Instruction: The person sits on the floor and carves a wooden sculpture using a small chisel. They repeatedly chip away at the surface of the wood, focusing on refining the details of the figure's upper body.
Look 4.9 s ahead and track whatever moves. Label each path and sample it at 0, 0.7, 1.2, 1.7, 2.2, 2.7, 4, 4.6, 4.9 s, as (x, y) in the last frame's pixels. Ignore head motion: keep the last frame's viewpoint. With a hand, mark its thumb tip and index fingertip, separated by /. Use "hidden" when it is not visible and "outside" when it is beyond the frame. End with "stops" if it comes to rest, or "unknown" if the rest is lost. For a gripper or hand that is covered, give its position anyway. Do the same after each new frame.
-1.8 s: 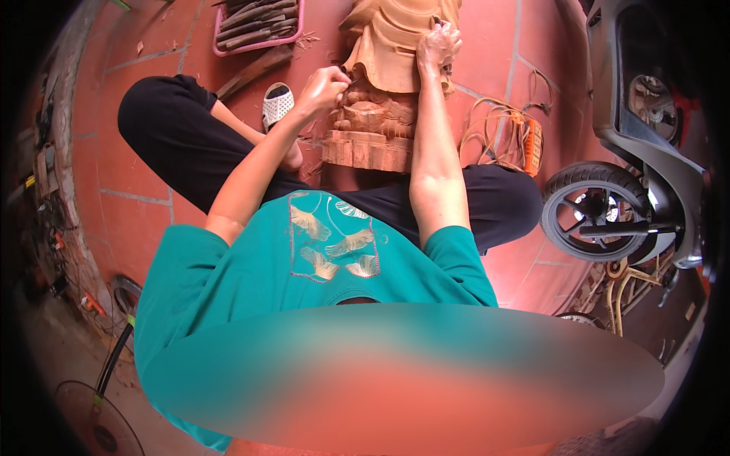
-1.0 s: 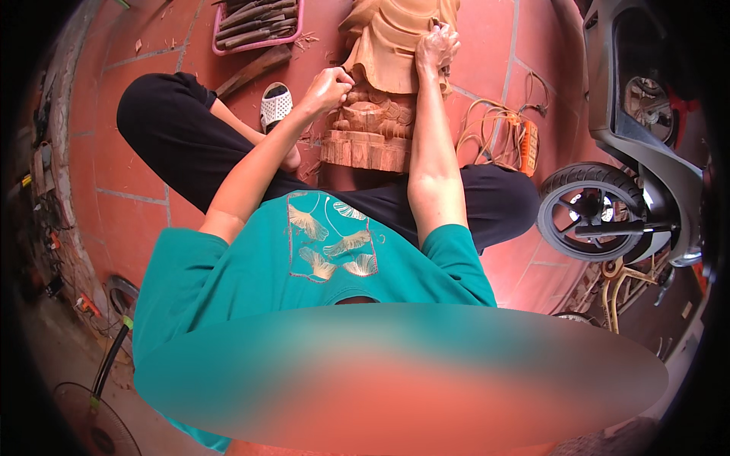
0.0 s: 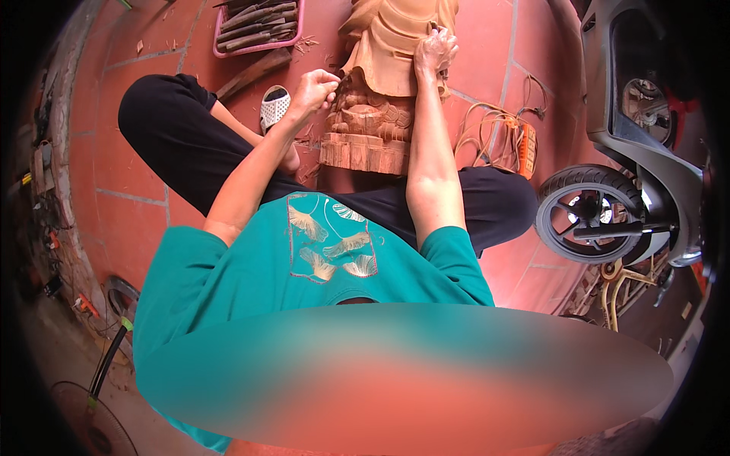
thin chisel with dark handle: (327, 85) (337, 86) (311, 87) (313, 96) (314, 93) (310, 101) (324, 87) stops

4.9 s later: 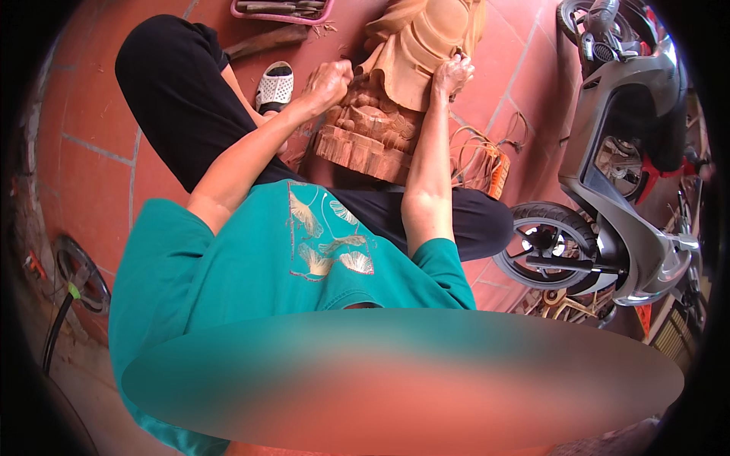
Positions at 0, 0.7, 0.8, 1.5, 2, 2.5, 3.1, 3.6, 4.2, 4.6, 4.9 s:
thin chisel with dark handle: (333, 82) (336, 85) (338, 78) (332, 87) (332, 86) (335, 84) (340, 75) (330, 82) (318, 76) (316, 79) (319, 88)

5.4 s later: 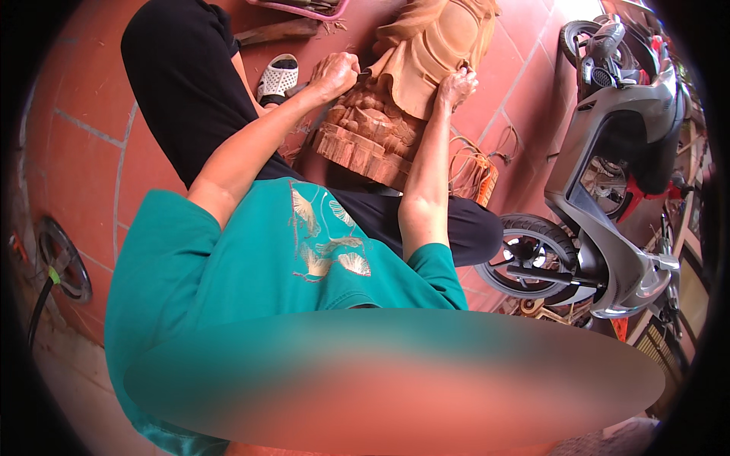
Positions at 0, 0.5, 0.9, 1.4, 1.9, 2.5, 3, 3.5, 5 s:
left hand: (349, 70)/(354, 70) (351, 75)/(351, 74) (352, 77)/(352, 75) (351, 79)/(351, 79) (351, 78)/(351, 77) (351, 84)/(352, 87) (349, 86)/(350, 88) (347, 88)/(348, 89) (341, 86)/(342, 84)

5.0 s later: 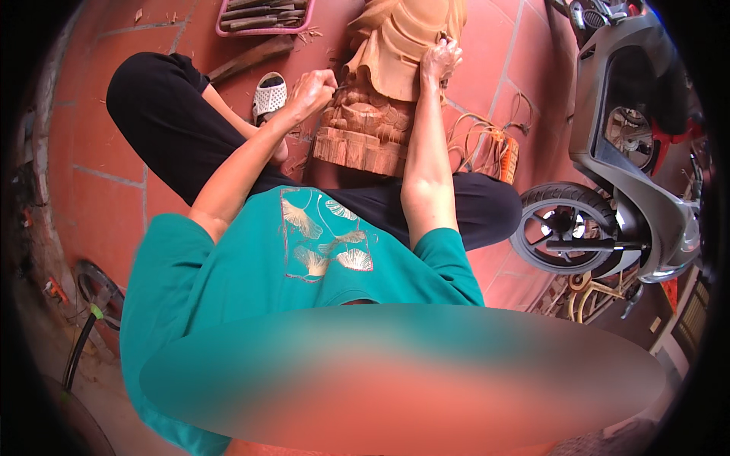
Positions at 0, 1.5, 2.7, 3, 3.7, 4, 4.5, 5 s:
thin chisel with dark handle: (319, 91) (322, 81) (308, 64) (310, 69) (311, 72) (308, 72) (307, 67) (302, 67)
small chisel with brown handle: (444, 62) (441, 83) (433, 76) (436, 81) (438, 85) stops
left hand: (326, 90)/(328, 88) (341, 83)/(342, 79) (330, 68)/(334, 66) (333, 69)/(337, 67) (340, 73)/(343, 70) (335, 74)/(339, 75) stops
right hand: (439, 41)/(443, 42) (439, 71)/(439, 66) (435, 59)/(436, 57) (441, 64)/(438, 56) (443, 66)/(442, 60) stops

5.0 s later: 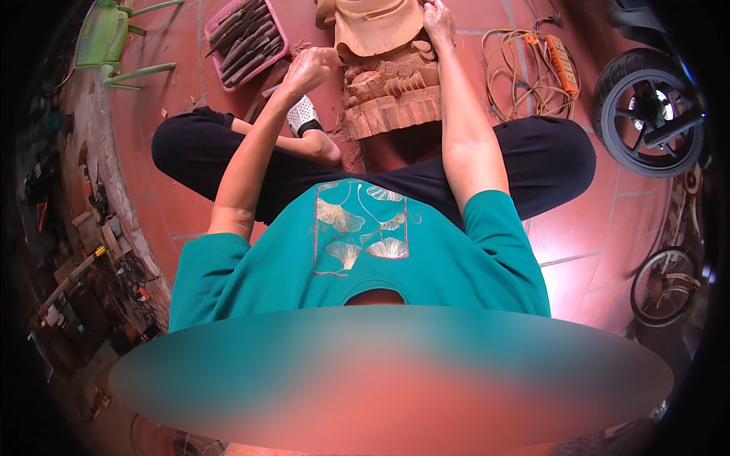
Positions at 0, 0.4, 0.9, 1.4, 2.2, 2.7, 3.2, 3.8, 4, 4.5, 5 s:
thin chisel with dark handle: (301, 75) (301, 81) (308, 76) (311, 71) (314, 80) (333, 55) (368, 73) (378, 49) (373, 54) (377, 55) (370, 50)
small chisel with brown handle: (439, 22) (441, 20) (440, 21) (439, 22) (439, 23) (461, 32) (472, 37) outside (513, 16) outside outside
left hand: (329, 66)/(338, 62) (324, 73)/(332, 72) (335, 66)/(345, 60) (346, 63)/(351, 60) (344, 66)/(347, 65) (352, 49)/(357, 47) (384, 43)/(393, 43) (382, 16)/(390, 12) (378, 22)/(385, 19) (386, 26)/(393, 25) (375, 18)/(380, 17)
right hand: (428, 3)/outside outside (430, 1)/outside (430, 1)/outside (427, 2)/outside (446, 19)/(444, 16) (458, 25)/(457, 22) outside (491, 11)/(497, 8) (438, 59)/(440, 60) outside

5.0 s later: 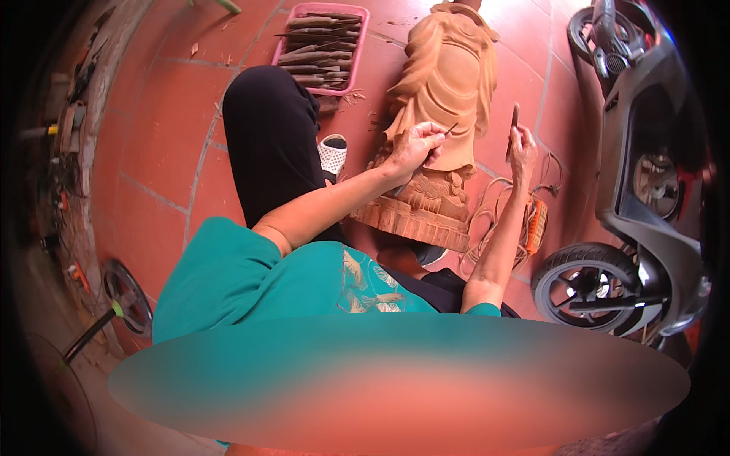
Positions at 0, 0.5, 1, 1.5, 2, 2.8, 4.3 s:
thin chisel with dark handle: (420, 157) (398, 125) (424, 148) (491, 219) (488, 215) (479, 191) (481, 189)
left hand: (443, 136)/(447, 138) (408, 92)/(415, 91) (431, 116)/(437, 113) (479, 173)/(481, 173) (441, 133)/(444, 128) stops
right hand: (513, 128)/(513, 126) (367, 48)/(369, 39) (449, 131)/(435, 125) (486, 198)/(478, 191) (483, 199)/(479, 190) (463, 178)/(461, 173) (460, 176)/(464, 175)

